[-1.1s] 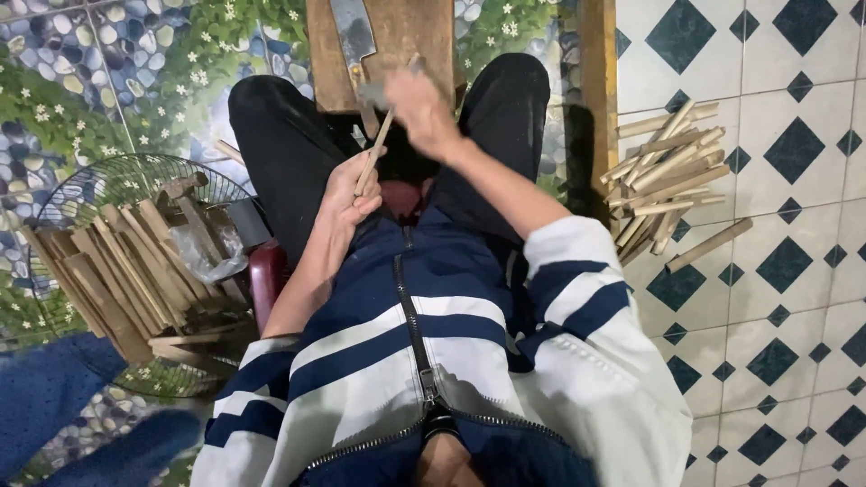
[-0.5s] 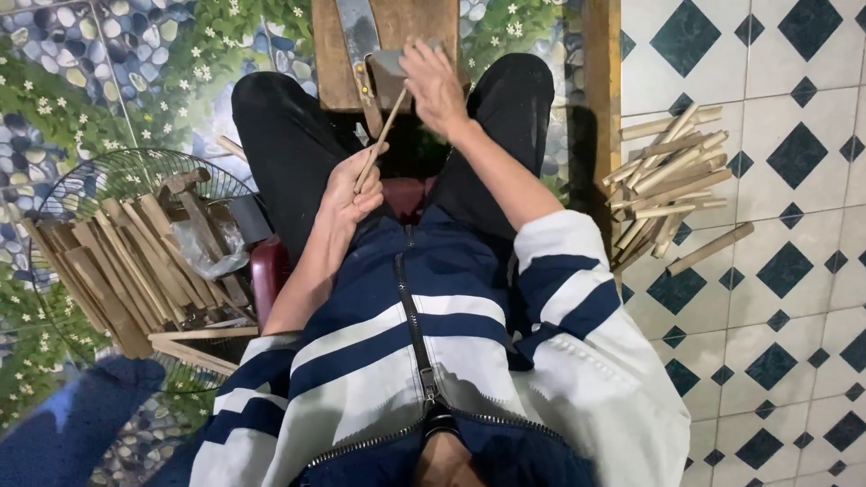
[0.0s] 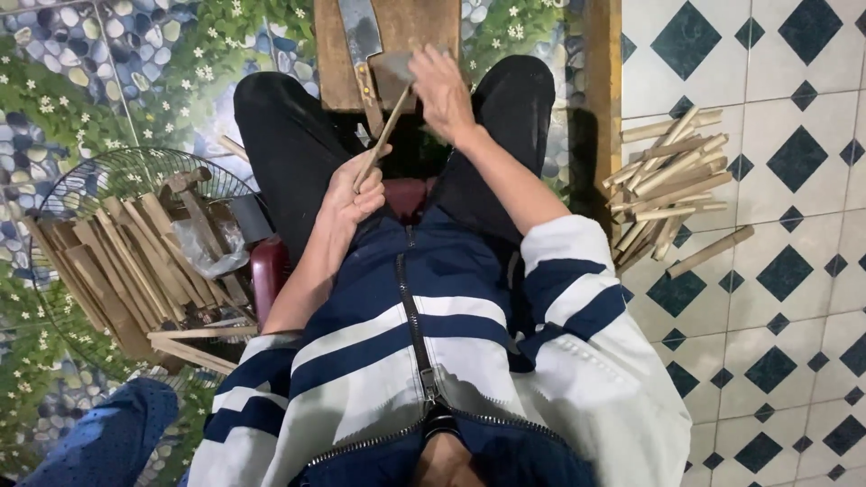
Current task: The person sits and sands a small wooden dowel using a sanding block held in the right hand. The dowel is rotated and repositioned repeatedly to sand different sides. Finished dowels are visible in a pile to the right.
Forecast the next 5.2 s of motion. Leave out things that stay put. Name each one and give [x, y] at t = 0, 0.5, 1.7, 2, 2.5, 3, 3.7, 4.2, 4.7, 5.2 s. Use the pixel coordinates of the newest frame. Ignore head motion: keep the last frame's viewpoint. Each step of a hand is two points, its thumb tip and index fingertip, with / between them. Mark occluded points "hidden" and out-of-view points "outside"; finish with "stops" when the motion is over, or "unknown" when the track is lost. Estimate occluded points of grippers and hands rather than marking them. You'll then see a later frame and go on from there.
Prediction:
light wooden dowel: [387, 129] [386, 127] [385, 121] [390, 122] [371, 175] [378, 145] [356, 181] [386, 124] [397, 123] [388, 129]
gray sanding pad: [401, 66] [397, 68] [376, 93] [376, 109] [374, 113] [408, 68] [373, 133] [397, 148] [411, 130] [377, 103]
left hand: [380, 161]/[393, 150] [366, 151]/[388, 146] [370, 144]/[388, 143] [371, 138]/[388, 147] [378, 150]/[389, 143] [377, 149]/[386, 128] [379, 168]/[391, 149] [386, 135]/[388, 124] [396, 154]/[388, 131] [375, 153]/[387, 144]
right hand: [416, 82]/[408, 59] [392, 107]/[381, 83] [392, 96]/[396, 118] [394, 119]/[372, 108] [386, 131]/[379, 112] [423, 82]/[418, 56] [384, 140]/[377, 126] [393, 139]/[410, 156] [408, 126]/[409, 121] [391, 122]/[373, 106]

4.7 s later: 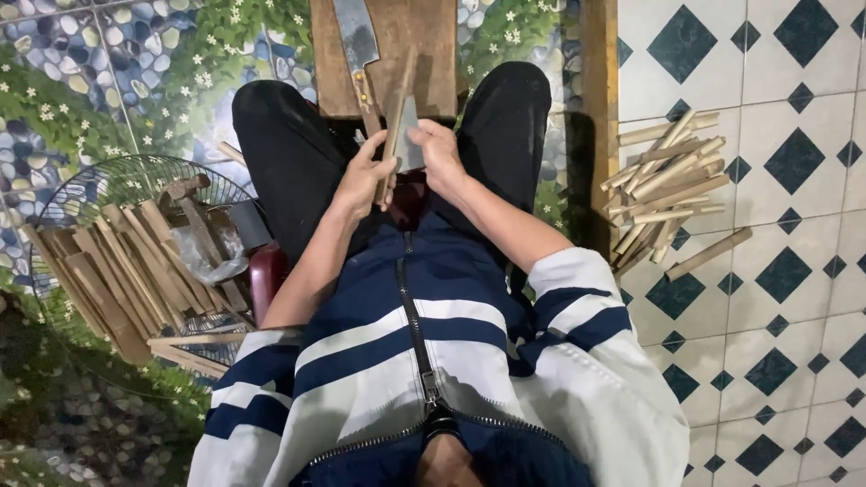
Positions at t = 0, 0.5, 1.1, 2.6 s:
gray sanding pad: [409, 134] [375, 107] [406, 66] [389, 72]
left hand: [394, 158]/[386, 134] [373, 157]/[385, 147] stops
right hand: [405, 129]/[407, 125] [389, 126]/[371, 110] [436, 91]/[406, 66] [409, 75]/[388, 73]

